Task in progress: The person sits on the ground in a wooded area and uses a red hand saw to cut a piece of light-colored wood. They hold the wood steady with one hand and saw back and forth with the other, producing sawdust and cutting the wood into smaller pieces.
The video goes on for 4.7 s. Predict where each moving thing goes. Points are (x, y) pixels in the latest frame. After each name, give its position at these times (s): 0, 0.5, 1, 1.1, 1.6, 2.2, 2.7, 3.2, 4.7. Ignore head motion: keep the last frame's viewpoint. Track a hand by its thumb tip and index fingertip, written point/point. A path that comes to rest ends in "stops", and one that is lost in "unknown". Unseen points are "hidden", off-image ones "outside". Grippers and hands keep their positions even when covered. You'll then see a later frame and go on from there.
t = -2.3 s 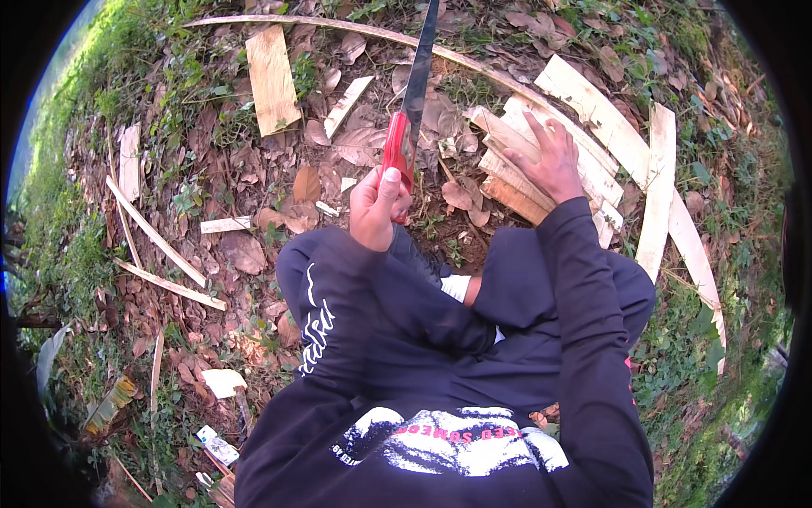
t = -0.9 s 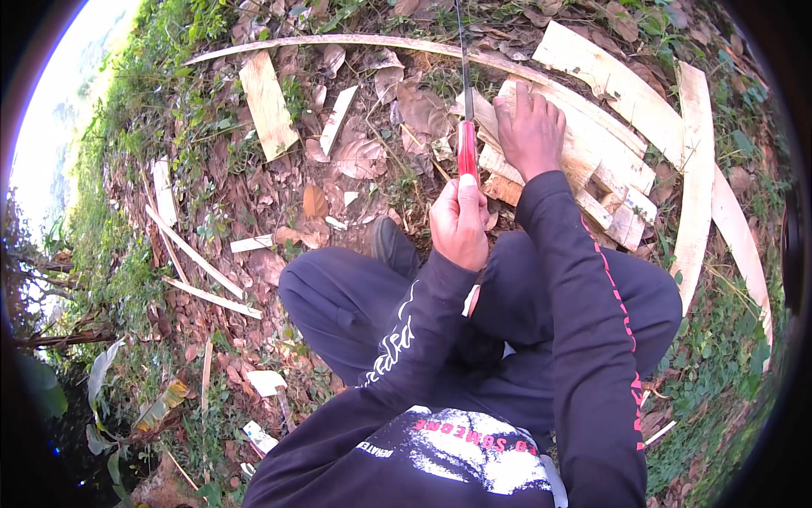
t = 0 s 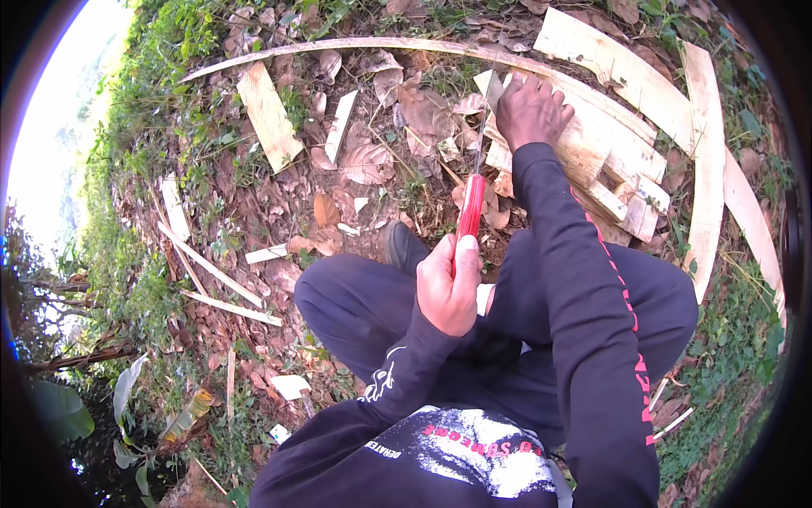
red-handled hand saw: (477, 174) (473, 206) (484, 185) (485, 182) (483, 190) (493, 202) (480, 241) (477, 222) (469, 209)
left hand: (468, 239)/(474, 265) (471, 275)/(476, 292) (490, 263)/(480, 259) (484, 258)/(475, 260) (483, 263)/(472, 276) (497, 276)/(490, 276) (482, 311)/(473, 321) (478, 293)/(466, 310) (459, 284)/(477, 279)
right hand: (517, 79)/(532, 84) (505, 102)/(525, 85) (512, 118)/(527, 79) (509, 127)/(534, 78) (511, 129)/(533, 84) (533, 79)/(548, 95) (535, 80)/(548, 91) (534, 77)/(548, 92) (514, 89)/(532, 80)

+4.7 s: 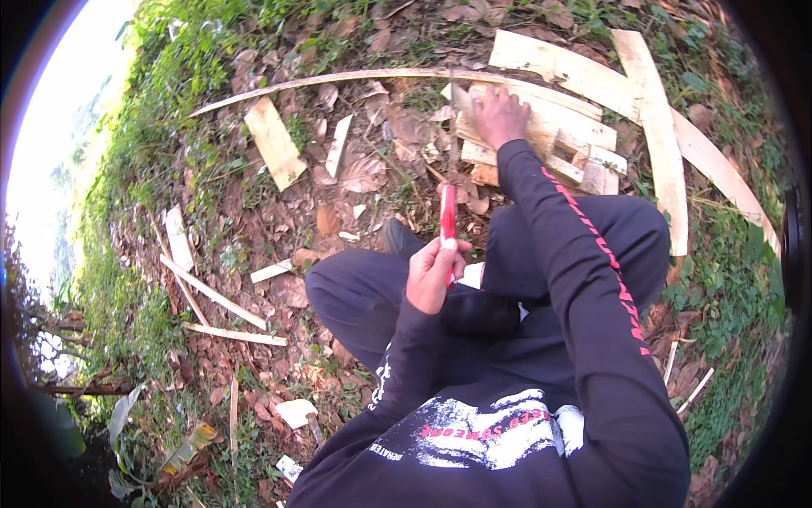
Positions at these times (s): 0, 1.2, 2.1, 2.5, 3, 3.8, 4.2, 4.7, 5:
red-handled hand saw: (450, 183) (450, 145) (451, 172) (457, 206) (442, 207) (449, 126) (442, 191) (402, 234) (311, 191)
left hand: (451, 245)/(467, 244) (445, 198)/(456, 220) (449, 227)/(460, 248) (453, 261)/(463, 279) (431, 259)/(439, 282) (443, 172)/(449, 199) (433, 239)/(440, 264) (365, 295)/(389, 310) (319, 252)/(333, 251)
right hand: (476, 98)/(492, 90) (481, 85)/(485, 105) (479, 86)/(491, 97) (479, 87)/(492, 100) (478, 84)/(493, 96) (473, 81)/(493, 91) (476, 83)/(495, 89) (484, 79)/(495, 88) (475, 109)/(485, 96)

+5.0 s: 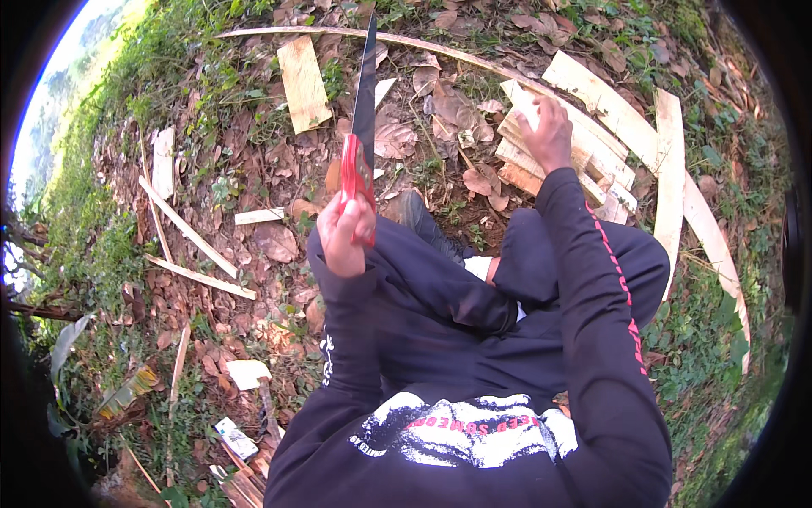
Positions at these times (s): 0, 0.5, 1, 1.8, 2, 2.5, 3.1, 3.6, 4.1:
red-handled hand saw: (359, 135) (393, 133) (396, 135) (405, 134) (407, 133) (404, 136) (426, 130) (503, 117) (508, 112)
short light wood piece: (528, 110) (537, 94) (553, 93) (548, 120) (546, 117) (548, 99) (531, 115) (517, 112) (512, 111)
left hand: (350, 202)/(362, 205) (395, 186)/(400, 197) (398, 185)/(403, 196) (407, 185)/(411, 192) (407, 187)/(413, 193) (404, 187)/(409, 193) (439, 226)/(429, 202) (498, 180)/(494, 180) (504, 175)/(501, 175)
right hand: (523, 113)/(536, 104) (548, 122)/(554, 108) (556, 126)/(557, 115) (566, 115)/(565, 95) (560, 126)/(556, 108) (560, 127)/(552, 102) (535, 105)/(546, 93) (533, 104)/(538, 107) (531, 102)/(536, 107)

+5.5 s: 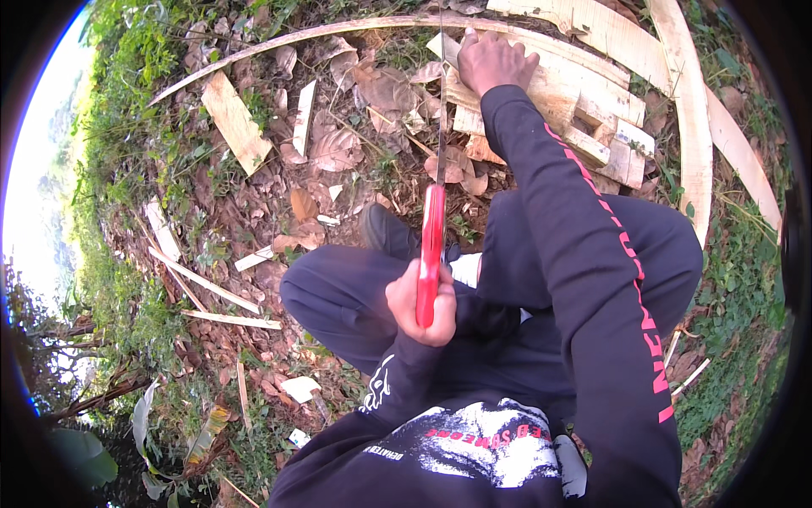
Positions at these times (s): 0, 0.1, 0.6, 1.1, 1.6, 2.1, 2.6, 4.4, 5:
red-handled hand saw: (439, 184) (440, 106) (437, 106) (434, 86) (432, 96) (433, 87) (433, 73) (431, 179) (420, 56)
short light wood piece: (458, 58) (457, 59) (459, 51) (455, 51) (457, 52) (456, 51) (459, 52) (454, 49) (459, 37)
left hand: (443, 285)/(445, 269) (447, 200)/(453, 195) (440, 204)/(446, 198) (438, 185)/(444, 180) (434, 191)/(441, 187) (442, 178)/(444, 178) (438, 170)/(442, 171) (446, 225)/(449, 212) (466, 129)/(457, 124)

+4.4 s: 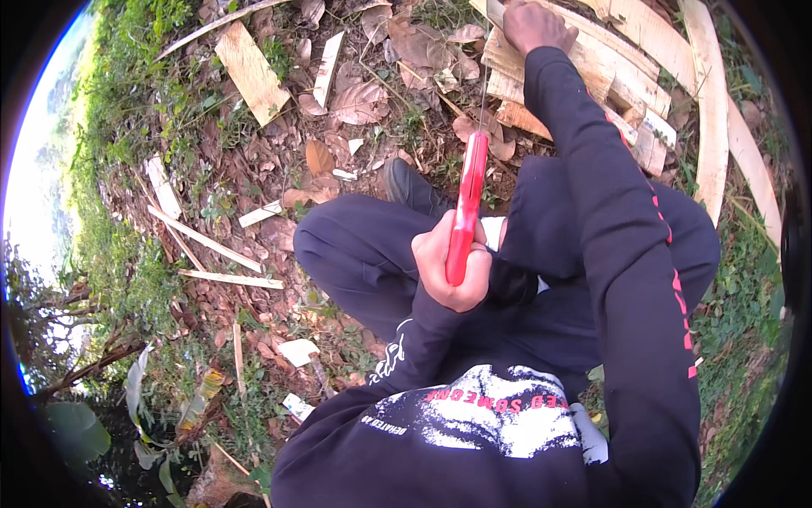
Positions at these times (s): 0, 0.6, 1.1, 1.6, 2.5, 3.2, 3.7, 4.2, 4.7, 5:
red-handled hand saw: (480, 131) (488, 10) (483, 1) (481, 17) (483, 11) (486, 92) (488, 27) (491, 27) (503, 95) (510, 8)
short light wood piece: (501, 18) (508, 7) (507, 7) outside (512, 2) (516, 13) (504, 25) (504, 27) (506, 24) (509, 20)
left hand: (489, 179)/(493, 166) (522, 89)/(513, 82) (517, 69)/(509, 70) (520, 106)/(509, 107) (509, 91)/(502, 90) (470, 165)/(476, 153) (490, 120)/(496, 119) (498, 122)/(505, 119) (496, 184)/(505, 169) (502, 97)/(504, 97)

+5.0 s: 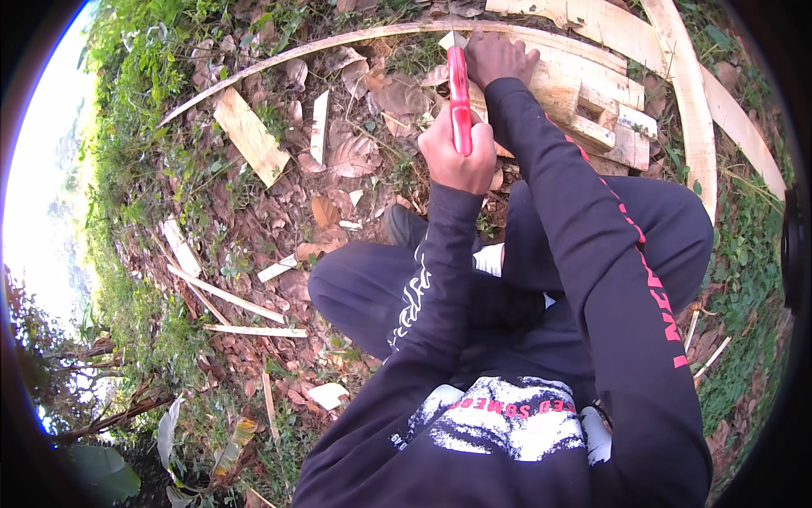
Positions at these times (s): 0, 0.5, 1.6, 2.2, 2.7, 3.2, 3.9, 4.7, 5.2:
red-handled hand saw: (457, 48) (462, 103) (457, 100) (465, 129) (458, 105) (452, 100) (450, 87) (446, 41) (461, 92)
left hand: (468, 136)/(471, 135) (477, 193)/(477, 189) (467, 191)/(471, 189) (476, 215)/(482, 209) (474, 186)/(482, 178) (468, 178)/(473, 179) (471, 168)/(475, 168) (466, 109)/(469, 115) (482, 174)/(489, 175)
right hand: (478, 33)/(490, 48) (484, 77)/(503, 38) (484, 97)/(462, 35) (485, 93)/(461, 35) (485, 93)/(458, 38) (484, 93)/(456, 38) (480, 88)/(453, 34) (478, 87)/(452, 33) (473, 44)/(499, 28)

